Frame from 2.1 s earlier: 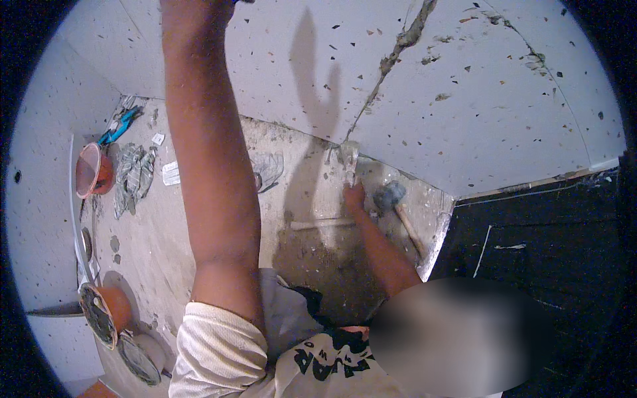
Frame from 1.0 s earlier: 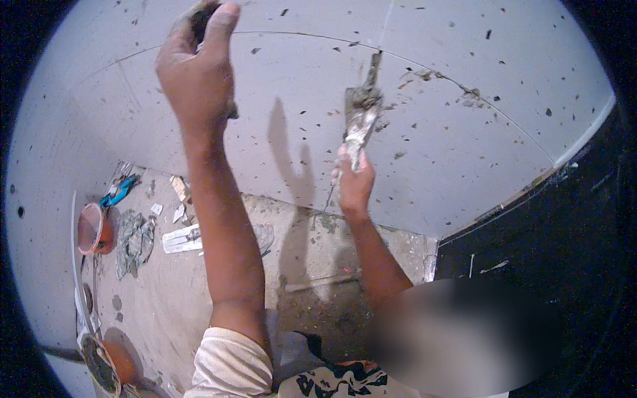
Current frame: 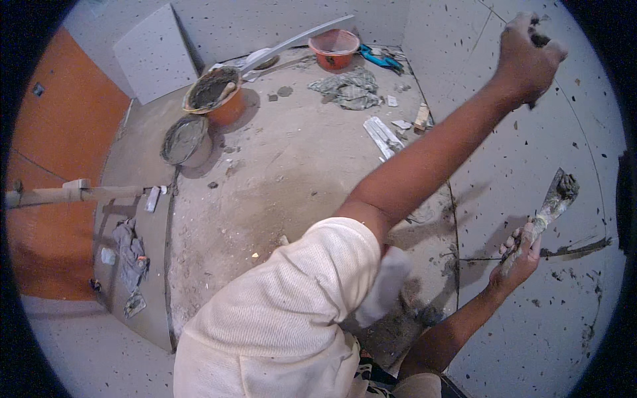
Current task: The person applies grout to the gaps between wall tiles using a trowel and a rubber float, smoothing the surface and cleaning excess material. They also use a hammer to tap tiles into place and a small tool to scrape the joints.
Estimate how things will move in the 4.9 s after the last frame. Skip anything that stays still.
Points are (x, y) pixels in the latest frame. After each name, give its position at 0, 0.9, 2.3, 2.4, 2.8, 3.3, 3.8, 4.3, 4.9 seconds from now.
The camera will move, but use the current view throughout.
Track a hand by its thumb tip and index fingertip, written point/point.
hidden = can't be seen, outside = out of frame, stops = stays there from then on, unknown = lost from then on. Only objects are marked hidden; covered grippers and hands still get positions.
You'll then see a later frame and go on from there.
metal putty knife: (548, 209) (353, 107) (361, 197) (371, 210) (372, 219) stops
orange bucket of mortar: (215, 96) (217, 93) (250, 120) (250, 120) hidden hidden hidden hidden hidden
small square white tile piece: (392, 100) (392, 100) (392, 100) (392, 100) (382, 93) (393, 117) (404, 128) (406, 132) (402, 125)
pointed white tile shard: (401, 124) (401, 124) (401, 124) (401, 124) (401, 124) (409, 130) (421, 136) stops
left hand: (561, 55)/(540, 28) (214, 107)/(220, 106) (393, 117)/(387, 110) (403, 123)/(397, 118) (384, 107)/(382, 99) (388, 126)/(396, 121) (401, 140)/(395, 128) (402, 140)/(395, 131) (399, 131)/(396, 118)
right hand: (530, 224)/(530, 219) (365, 135)/(367, 130) (359, 229)/(369, 221) (364, 242)/(376, 238) (378, 272)/(388, 269) (413, 330)/(419, 328) (397, 361)/(400, 362) (398, 359)/(401, 358) (425, 366)/(428, 374)

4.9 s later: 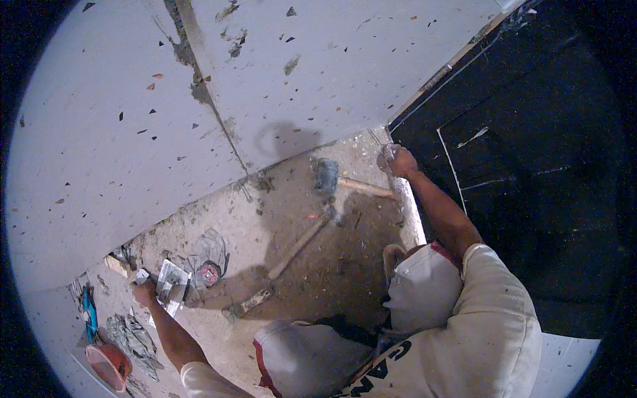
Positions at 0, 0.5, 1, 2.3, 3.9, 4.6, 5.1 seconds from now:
small square white tile piece: (139, 277) (140, 281) (139, 279) (359, 160) (361, 148) (379, 153) (383, 157)
pointed white tile shard: (143, 275) (146, 275) (146, 274) (373, 158) (358, 146) (371, 152) (374, 153)
left hand: (147, 277)/(136, 284) (145, 279)/(139, 277) (146, 280)/(143, 286) (360, 179)/(347, 160) (349, 162)/(340, 154) (352, 164)/(347, 153) (358, 156)/(352, 147)
right hand: (384, 160)/(391, 150) (373, 154)/(377, 150) (367, 152)/(372, 150) (360, 156)/(353, 156) (358, 151)/(359, 143) (376, 156)/(378, 150) (378, 159)/(380, 154)

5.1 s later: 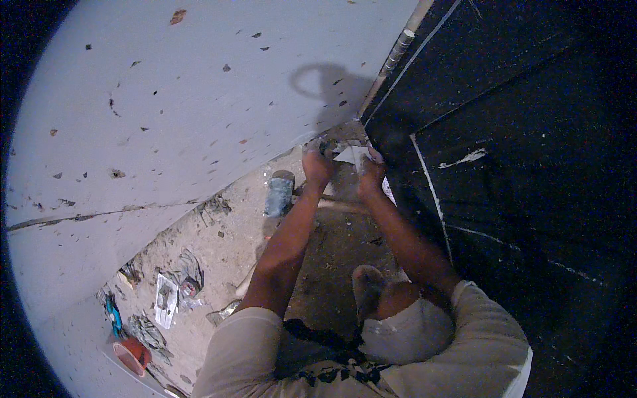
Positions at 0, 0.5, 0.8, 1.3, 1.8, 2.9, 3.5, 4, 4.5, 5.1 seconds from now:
rubber mallet with wooden handle: (295, 198) (295, 198) (295, 198) (295, 198) (295, 198) (295, 198) (295, 198) (295, 198) (298, 199) (326, 195)
small square white tile piece: (360, 156) (364, 157) (363, 156) (357, 136) (348, 135) (350, 132) (350, 129) (362, 126) (352, 126) (352, 126)
pointed white tile shard: (344, 155) (355, 148) (350, 146) (338, 174) (338, 174) (338, 174) (338, 174) (338, 174) hidden hidden
left hand: (333, 153)/(325, 143) (331, 151)/(327, 147) (331, 146)/(327, 142) (330, 150)/(327, 143) (319, 158)/(318, 145) (326, 148)/(323, 141) (323, 152)/(323, 142) (336, 147)/(334, 139) (323, 150)/(315, 145) (303, 169)/(294, 159)
right hand: (359, 155)/(364, 147) (366, 157)/(371, 146) (365, 155)/(370, 146) (369, 144)/(370, 141) (353, 138)/(357, 137) (348, 143)/(358, 135) (352, 148)/(355, 135) (362, 149)/(366, 133) (326, 213)/(332, 193) (337, 223)/(350, 210)

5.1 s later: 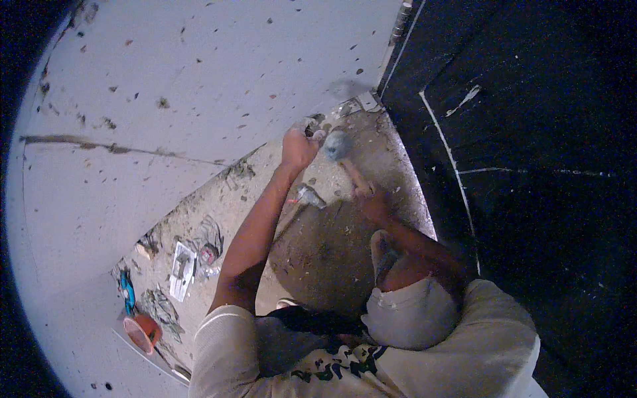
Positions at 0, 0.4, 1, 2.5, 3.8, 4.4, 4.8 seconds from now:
rubber mallet with wooden handle: (345, 162) (340, 166) (302, 187) (317, 179) stops
metal hammer with wooden handle: (302, 206) (302, 206) (294, 234) (357, 139) (358, 142) (363, 166) (365, 170)
left hand: (324, 133)/(315, 126) (307, 213)/(301, 206) (304, 220)/(294, 206) (241, 227)/(232, 213) (231, 229)/(227, 220) (232, 233)/(225, 222) (210, 242)/(199, 230)
right hand: (357, 193)/(369, 182) (349, 197)/(359, 185) (317, 203)/(316, 201) (370, 127)/(363, 122) (379, 122)/(371, 118) (377, 136)/(370, 134) (382, 141)/(381, 138)

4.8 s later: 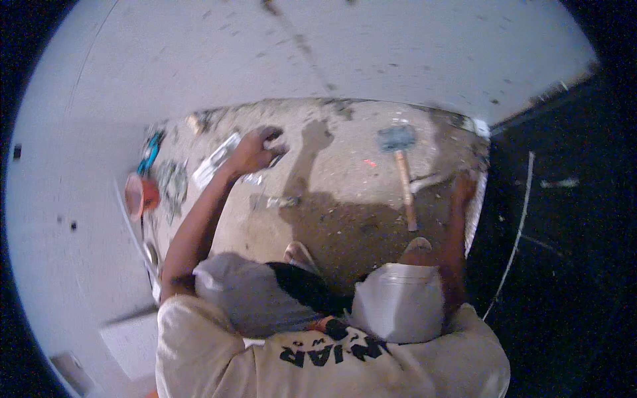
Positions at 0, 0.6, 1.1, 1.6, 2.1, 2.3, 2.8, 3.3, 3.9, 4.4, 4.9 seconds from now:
metal putty knife: (275, 202) (286, 200) (297, 208) (365, 169) (475, 145) (483, 145) (474, 143) (479, 143) (476, 146) (473, 137) (474, 141)
left hand: (285, 148)/(279, 133) (273, 204)/(268, 192) (289, 210)/(292, 200) (332, 207)/(336, 192) (316, 207)/(316, 194) (320, 205)/(321, 193) (323, 202)/(321, 191) (321, 198)/(319, 187) (317, 195)/(314, 184) (321, 189)/(319, 175) (337, 134)/(335, 119)
right hand: (466, 166)/(466, 164) (430, 163)/(434, 158) (343, 209)/(345, 197) (359, 187)/(360, 181) (476, 146)/(469, 144) (482, 145)/(475, 143) (477, 141)/(471, 139) (479, 134)/(474, 133) (479, 144)/(473, 142) (480, 138)/(475, 137) (472, 141)/(469, 141)

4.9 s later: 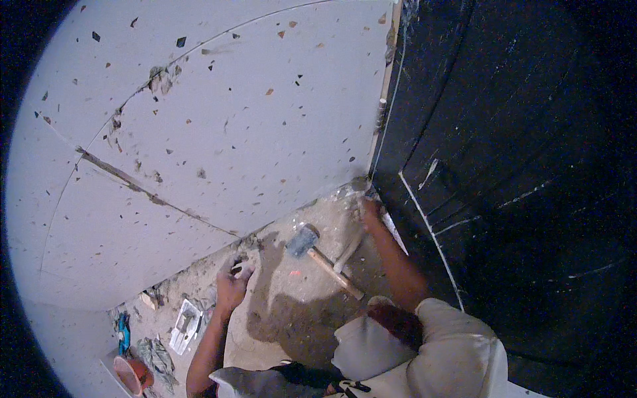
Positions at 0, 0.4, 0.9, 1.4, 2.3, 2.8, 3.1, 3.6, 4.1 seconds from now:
metal putty knife: (363, 194) (375, 211) (353, 242) hidden hidden hidden hidden hidden hidden
left hand: (252, 268)/(244, 257) (254, 280)/(248, 267) (252, 307)/(244, 299) (245, 349)/(235, 349) outside outside outside outside (424, 390)/(429, 390)
right hand: (361, 197)/(359, 198) (369, 212)/(367, 214) (351, 243)/(354, 240) (340, 254)/(341, 245) (328, 269)/(322, 264) (217, 283)/(214, 276) (211, 338)/(208, 338) (254, 334)/(251, 332) (245, 332)/(241, 329)

